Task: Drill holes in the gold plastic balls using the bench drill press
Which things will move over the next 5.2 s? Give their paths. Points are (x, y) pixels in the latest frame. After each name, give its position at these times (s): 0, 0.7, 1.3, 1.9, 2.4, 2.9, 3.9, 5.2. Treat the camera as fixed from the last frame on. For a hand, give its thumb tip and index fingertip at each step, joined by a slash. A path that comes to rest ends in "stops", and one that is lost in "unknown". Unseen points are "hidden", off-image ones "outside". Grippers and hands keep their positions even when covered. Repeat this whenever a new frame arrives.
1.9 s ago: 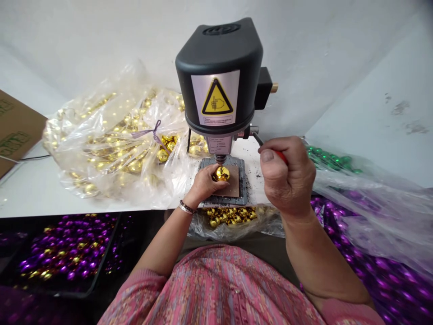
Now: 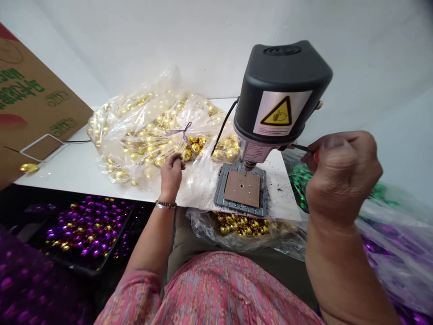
drill press feed lever with red grip: (309, 151) (308, 154) (306, 155) (309, 154) (313, 157) (313, 151) (312, 121) (295, 166)
gold plastic ball: hidden (178, 169) (220, 197) (233, 179) (240, 179) (234, 177) (238, 179) (245, 182)
left hand: (182, 160)/(186, 157) (181, 172)/(180, 162) (216, 191)/(222, 184) (241, 182)/(236, 173) (244, 186)/(242, 170) (240, 180)/(234, 167) (244, 184)/(238, 171) (247, 190)/(248, 176)
right hand: (333, 136)/(313, 151) (324, 149)/(306, 154) (321, 155)/(304, 156) (325, 154)/(304, 160) (322, 157)/(307, 161) (325, 146)/(311, 157) (334, 60)/(343, 90) (292, 176)/(287, 178)

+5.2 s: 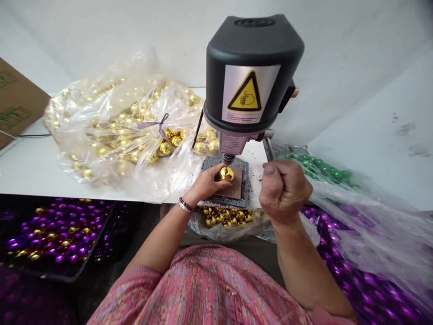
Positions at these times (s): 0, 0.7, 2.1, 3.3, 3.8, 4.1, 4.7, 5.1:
drill press feed lever with red grip: (270, 158) (277, 146) (278, 147) (277, 150) (279, 154) (279, 153) (272, 157) (271, 158)
gold plastic ball: hidden hidden (166, 148) (199, 166) (219, 172) (222, 173) (226, 174) (226, 175)
left hand: (229, 183)/(229, 169) (228, 184)/(226, 168) (171, 152)/(164, 143) (200, 167)/(202, 163) (223, 177)/(222, 168) (226, 180)/(224, 165) stops
right hand: (267, 168)/(262, 170) (282, 149)/(273, 157) (285, 148)/(275, 150) (282, 158)/(273, 158) (280, 159)/(271, 159) (279, 160)/(271, 160) (270, 168)/(265, 169) (268, 171)/(264, 168)

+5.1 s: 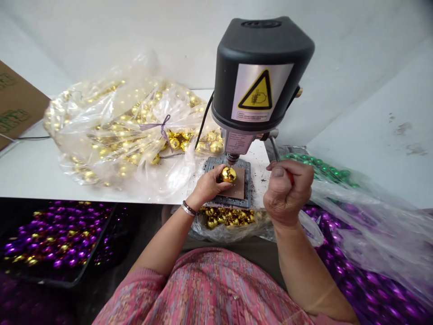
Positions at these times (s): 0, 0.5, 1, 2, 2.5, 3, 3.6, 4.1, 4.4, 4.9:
drill press feed lever with red grip: (277, 157) (273, 158) (289, 142) (284, 145) (284, 146) (285, 149) (287, 150) (287, 151) (288, 152) (296, 136)
gold plastic ball: (229, 175) (229, 175) (218, 189) hidden hidden hidden hidden hidden hidden hidden
gold plastic ball: hidden hidden hidden hidden (180, 162) (206, 184) (217, 175) (218, 174) (220, 173) (223, 172)
left hand: (230, 184)/(228, 165) (230, 185)/(227, 166) (219, 200)/(217, 179) (158, 160)/(161, 150) (177, 158)/(182, 155) (192, 171)/(210, 172) (223, 182)/(216, 166) (220, 177)/(217, 164) (224, 177)/(220, 165) (226, 178)/(223, 165)
right hand: (274, 170)/(270, 167) (271, 172)/(268, 169) (310, 127)/(294, 143) (299, 144)/(284, 148) (294, 150)/(281, 153) (294, 153)/(281, 153) (295, 153)/(281, 155) (294, 156)/(280, 158) (292, 157)/(281, 158) (317, 110)/(303, 136)

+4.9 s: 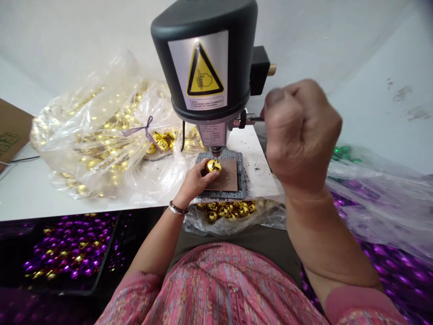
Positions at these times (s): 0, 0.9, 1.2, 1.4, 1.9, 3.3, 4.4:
drill press feed lever with red grip: (262, 119) (262, 131) (255, 142) (254, 145) (255, 141) (261, 134) (263, 90)
gold plastic ball: hidden hidden hidden hidden hidden (163, 149) (208, 167)
left hand: (217, 172)/(213, 160) (224, 177)/(221, 161) (224, 176)/(221, 161) (223, 176)/(221, 161) (224, 177)/(221, 161) (169, 154)/(166, 147) (211, 172)/(206, 159)
right hand: (275, 87)/(271, 119) (261, 132)/(264, 144) (254, 155)/(247, 159) (252, 159)/(246, 159) (258, 151)/(247, 152) (268, 141)/(257, 143) (281, 9)/(272, 50)

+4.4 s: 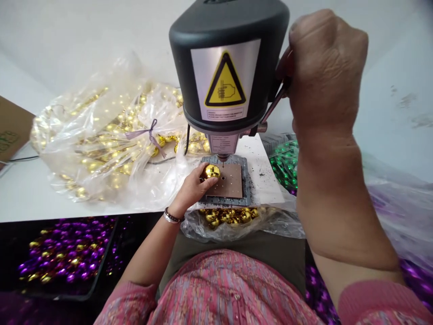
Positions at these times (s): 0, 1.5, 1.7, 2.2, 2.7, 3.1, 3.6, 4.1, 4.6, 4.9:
drill press feed lever with red grip: (277, 97) (267, 154) (263, 156) (278, 132) (279, 135) (280, 136) (277, 139) (279, 134) (284, 119) (281, 126)
gold plastic ball: (212, 172) (225, 174) (225, 174) (216, 201) hidden hidden hidden hidden hidden hidden
gold plastic ball: hidden hidden hidden hidden hidden (157, 152) (174, 170) (211, 176) (220, 173) (224, 174)
left hand: (216, 177)/(211, 163) (228, 183)/(227, 171) (228, 183)/(227, 170) (218, 212)/(220, 190) unknown
right hand: (303, 16)/(292, 57) (261, 175)/(259, 164) (260, 177)/(260, 166) (304, 111)/(284, 131) (294, 122)/(279, 133) (287, 129)/(278, 134) (286, 133)/(278, 135) (297, 121)/(281, 137) (299, 77)/(302, 111) (295, 102)/(288, 130)

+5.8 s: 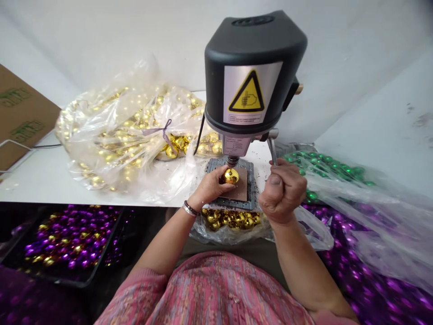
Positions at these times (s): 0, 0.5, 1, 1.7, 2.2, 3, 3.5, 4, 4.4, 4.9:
drill press feed lever with red grip: (275, 158) (289, 141) (289, 145) (286, 147) (285, 149) (286, 148) (289, 149) (287, 150) (284, 153) (277, 159)
gold plastic ball: (231, 177) (223, 185) (204, 206) hidden hidden hidden hidden hidden hidden hidden
gold plastic ball: hidden hidden hidden hidden (177, 154) (215, 177) (221, 180) (228, 177) (231, 177) (232, 178)
left hand: (234, 186)/(235, 167) (226, 194)/(225, 179) (202, 213)/(206, 199) (169, 148)/(171, 149) (181, 153)/(182, 153) (222, 181)/(216, 169) (224, 187)/(217, 171) (228, 185)/(229, 169) (232, 185)/(233, 174) (232, 186)/(233, 171)
right hand: (268, 180)/(268, 171) (314, 123)/(296, 144) (304, 137)/(290, 147) (290, 152)/(282, 152) (289, 156)/(282, 154) (295, 153)/(284, 156) (294, 154)/(284, 155) (294, 156)/(282, 155) (287, 163)/(281, 164) (273, 178)/(269, 170)

